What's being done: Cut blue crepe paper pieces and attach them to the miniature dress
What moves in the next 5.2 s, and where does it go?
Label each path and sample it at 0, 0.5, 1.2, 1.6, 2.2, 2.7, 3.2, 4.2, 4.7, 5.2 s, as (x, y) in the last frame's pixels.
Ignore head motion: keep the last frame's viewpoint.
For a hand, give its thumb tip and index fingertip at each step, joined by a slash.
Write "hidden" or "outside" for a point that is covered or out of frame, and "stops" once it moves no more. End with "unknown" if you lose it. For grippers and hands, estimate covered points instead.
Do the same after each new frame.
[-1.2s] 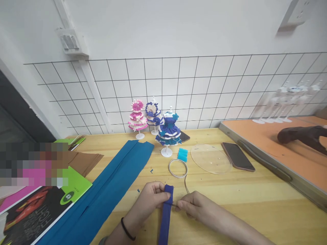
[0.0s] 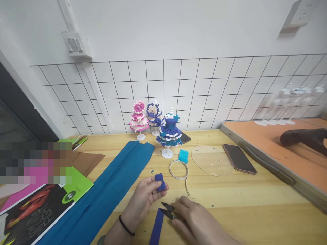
thread snips: (171, 213) (174, 212) (177, 211) stops
small dark blue crepe paper piece: (160, 182) (179, 204) (179, 195) (179, 194) (179, 194) (178, 194) (178, 192) (175, 194) (177, 195) (179, 198)
left hand: (162, 182)/(164, 182) (183, 205)/(182, 208) (180, 198)/(177, 191) (177, 201)/(181, 192) (179, 194)/(176, 198) (179, 192)/(173, 195) (176, 189)/(171, 192) (176, 195)/(174, 181) (178, 199)/(175, 183) (176, 201)/(177, 183)
right hand: (176, 218)/(175, 218) (181, 204)/(177, 196) (182, 193)/(183, 194) (182, 193)/(181, 195) (181, 193)/(182, 194) (181, 193)/(181, 194) (182, 191)/(183, 193) (181, 193)/(179, 193) (178, 199)/(176, 192) (178, 203)/(177, 196)

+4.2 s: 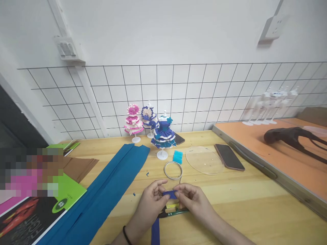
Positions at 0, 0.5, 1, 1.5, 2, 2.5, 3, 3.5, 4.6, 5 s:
left hand: (171, 195)/(169, 182) (173, 199)/(170, 184) (171, 201)/(172, 183) (173, 195)/(170, 184) (173, 194)/(171, 186) (176, 199)/(172, 185) (174, 198)/(170, 185) (171, 192)/(169, 194) (172, 194)/(171, 184) (175, 197)/(176, 197)
right hand: (175, 193)/(174, 193) (173, 199)/(171, 192) (173, 202)/(172, 196) (174, 195)/(175, 197) (176, 190)/(175, 192) (175, 192)/(174, 194) (176, 192)/(174, 195) (175, 193)/(174, 195) (175, 194)/(173, 184) (175, 195)/(172, 186)

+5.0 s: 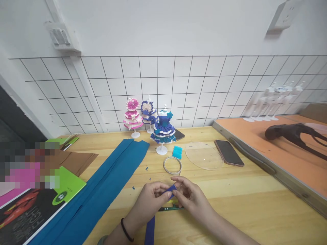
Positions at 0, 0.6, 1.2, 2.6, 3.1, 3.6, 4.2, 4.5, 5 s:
left hand: (173, 192)/(175, 192) (171, 186)/(173, 195) (171, 188)/(174, 192) (170, 185)/(173, 193) (170, 184)/(172, 191) (171, 187)/(172, 185) (170, 186)/(171, 182) (172, 191)/(172, 184) (171, 193)/(172, 185)
right hand: (173, 189)/(171, 180) (174, 187)/(172, 178) (173, 188)/(172, 179) (175, 186)/(170, 185) (172, 187)/(170, 181) (174, 186)/(172, 180) (175, 186)/(172, 179) (173, 187)/(171, 179) (176, 189)/(170, 187)

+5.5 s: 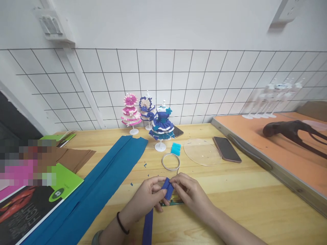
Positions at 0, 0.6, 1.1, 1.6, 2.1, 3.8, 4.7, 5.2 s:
left hand: (168, 190)/(168, 181) (164, 183)/(164, 175) (166, 186)/(168, 180) (168, 190)/(172, 183) (171, 192)/(171, 187) (151, 181)/(153, 177) (169, 186)/(168, 193) (167, 185)/(166, 190)
right hand: (175, 184)/(170, 185) (175, 180)/(173, 182) (173, 184)/(171, 180) (172, 185)/(170, 177) (172, 185)/(170, 177) (172, 181)/(172, 175) (170, 185)/(170, 178) (170, 186)/(169, 179)

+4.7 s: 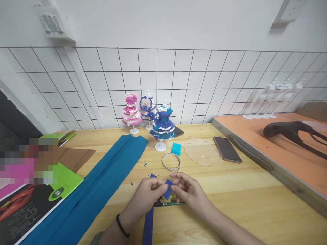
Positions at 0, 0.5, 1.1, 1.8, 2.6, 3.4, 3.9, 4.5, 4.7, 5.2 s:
left hand: (169, 186)/(168, 193) (168, 185)/(167, 190) (172, 190)/(171, 189) (170, 187)/(170, 189) (172, 188)/(169, 191) (171, 188)/(169, 188) (171, 185)/(169, 188) (171, 182)/(173, 191) (167, 179)/(169, 187) (170, 182)/(172, 193)
right hand: (171, 185)/(170, 178) (171, 186)/(170, 179) (170, 187)/(169, 188) (171, 185)/(169, 187) (171, 185)/(170, 187) (171, 186)/(167, 183) (171, 185)/(169, 185) (172, 183)/(171, 184) (173, 181)/(172, 184) (171, 184)/(171, 186)

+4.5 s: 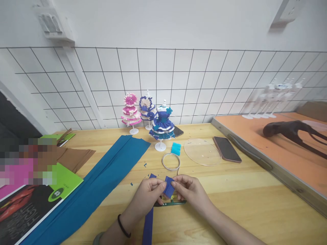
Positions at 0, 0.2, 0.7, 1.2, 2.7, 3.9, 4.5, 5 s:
small dark blue crepe paper piece: (169, 187) (169, 186) (169, 188) (169, 189) (169, 190) (171, 189) (169, 195) (170, 195)
left hand: (170, 182)/(173, 191) (167, 179)/(169, 187) (169, 182)/(171, 193) (170, 184)/(172, 195) (171, 189)/(172, 191) (168, 185)/(168, 185) (169, 192)/(171, 190) (169, 193)/(172, 194)
right hand: (172, 183)/(170, 184) (172, 181)/(172, 183) (171, 184)/(171, 186) (171, 184)/(171, 187) (170, 184)/(171, 188) (172, 184)/(170, 180) (170, 189)/(169, 191) (170, 188)/(170, 190)

